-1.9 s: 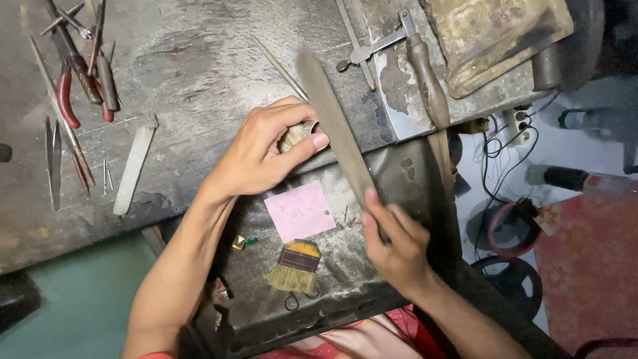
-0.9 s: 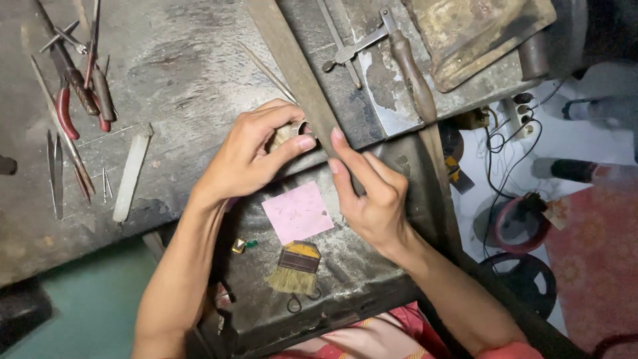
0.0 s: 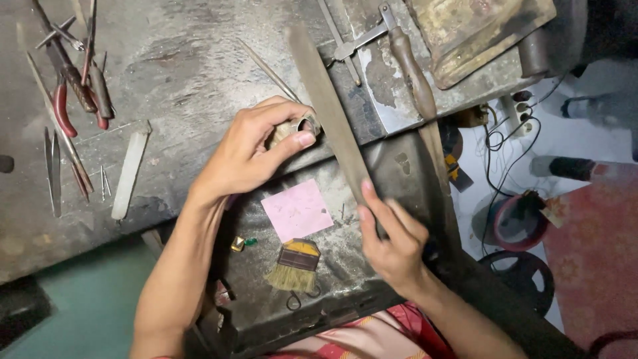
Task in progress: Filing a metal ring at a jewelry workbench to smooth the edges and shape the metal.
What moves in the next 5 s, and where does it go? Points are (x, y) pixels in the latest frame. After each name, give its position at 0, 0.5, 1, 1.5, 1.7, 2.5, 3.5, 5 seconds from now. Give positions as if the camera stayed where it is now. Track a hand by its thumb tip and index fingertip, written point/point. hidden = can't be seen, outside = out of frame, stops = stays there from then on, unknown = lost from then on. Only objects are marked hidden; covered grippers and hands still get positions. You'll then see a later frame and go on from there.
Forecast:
large flat metal file: (340, 130) (300, 70) (349, 176) (347, 140) (354, 193) (343, 168) (298, 75) (293, 69)
right hand: (363, 206)/(358, 188) (327, 147)/(324, 131) (366, 234)/(370, 216) (366, 212)/(372, 193) (372, 248)/(376, 230) (362, 227)/(360, 213) (327, 151)/(322, 133) (321, 144)/(317, 127)

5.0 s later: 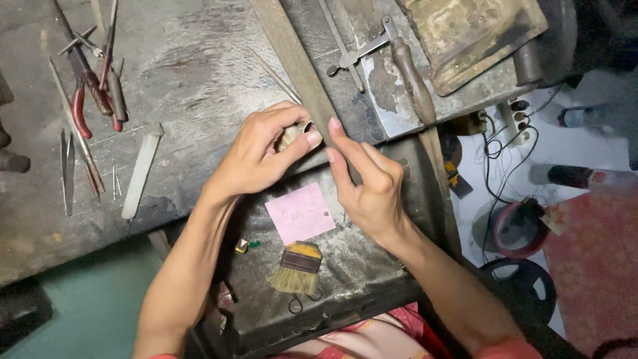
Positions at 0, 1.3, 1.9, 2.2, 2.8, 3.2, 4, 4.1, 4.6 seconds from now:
large flat metal file: (304, 75) (318, 102) (355, 187) (302, 69) (312, 92) (361, 197) (360, 199) (352, 177) (349, 165)
left hand: (316, 138)/(312, 136) (317, 137)/(311, 138) (316, 136)/(319, 127) (314, 136)/(312, 135) (316, 136)/(310, 137) (317, 137)/(316, 132) (314, 135)/(321, 127) (313, 134)/(324, 124) (319, 138)/(319, 131)
right hand: (329, 145)/(325, 129) (345, 173)/(340, 158) (373, 240)/(369, 224) (328, 142)/(324, 125) (338, 161)/(334, 147) (376, 245)/(374, 232) (378, 254)/(381, 236) (370, 233)/(371, 218) (371, 226)/(366, 212)

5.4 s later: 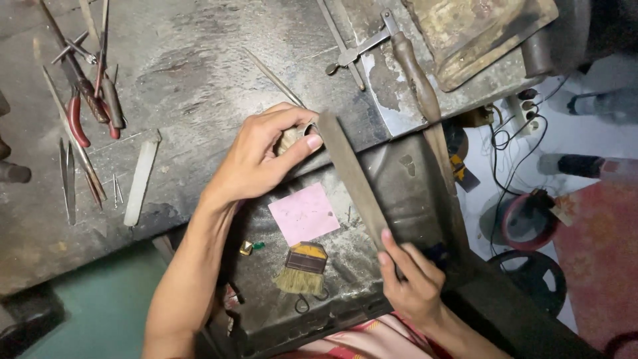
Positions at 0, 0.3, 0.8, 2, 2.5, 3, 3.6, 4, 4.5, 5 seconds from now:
large flat metal file: (362, 194) (314, 94) (359, 192) (333, 112) (309, 90) (355, 192) (359, 191) (302, 74) (343, 156) (359, 188)
left hand: (317, 138)/(321, 128) (316, 141)/(312, 140) (319, 140)/(319, 133) (320, 146)/(317, 136) (316, 145)/(309, 142) (317, 139)/(321, 125) (318, 141)/(318, 134) (314, 142)/(309, 141) (317, 137)/(315, 135) (318, 138)/(314, 136)
right hand: (380, 249)/(385, 230) (341, 167)/(338, 153) (378, 243)/(375, 231) (361, 189)/(355, 171) (336, 162)/(333, 145) (372, 247)/(377, 229) (379, 246)/(376, 232) (330, 145)/(326, 125) (364, 216)/(361, 202) (376, 245)/(373, 229)

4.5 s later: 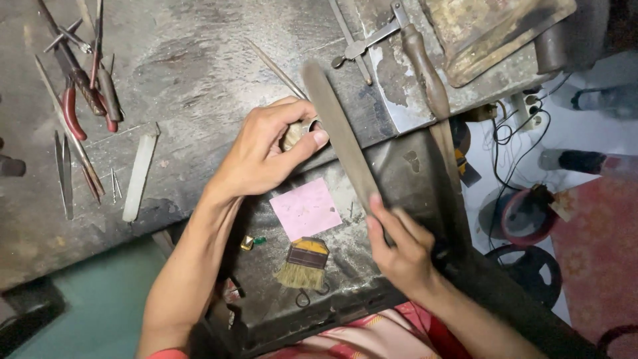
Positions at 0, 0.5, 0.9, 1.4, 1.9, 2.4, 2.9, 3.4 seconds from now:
large flat metal file: (349, 154) (365, 186) (319, 85) (343, 134) (365, 193) (334, 99) (323, 90) (364, 195)
right hand: (369, 215)/(367, 201) (381, 244)/(379, 228) (347, 157)/(343, 139) (367, 201)/(363, 188) (385, 247)/(383, 233) (361, 172)/(356, 155) (350, 162)/(346, 147) (383, 248)/(382, 236)

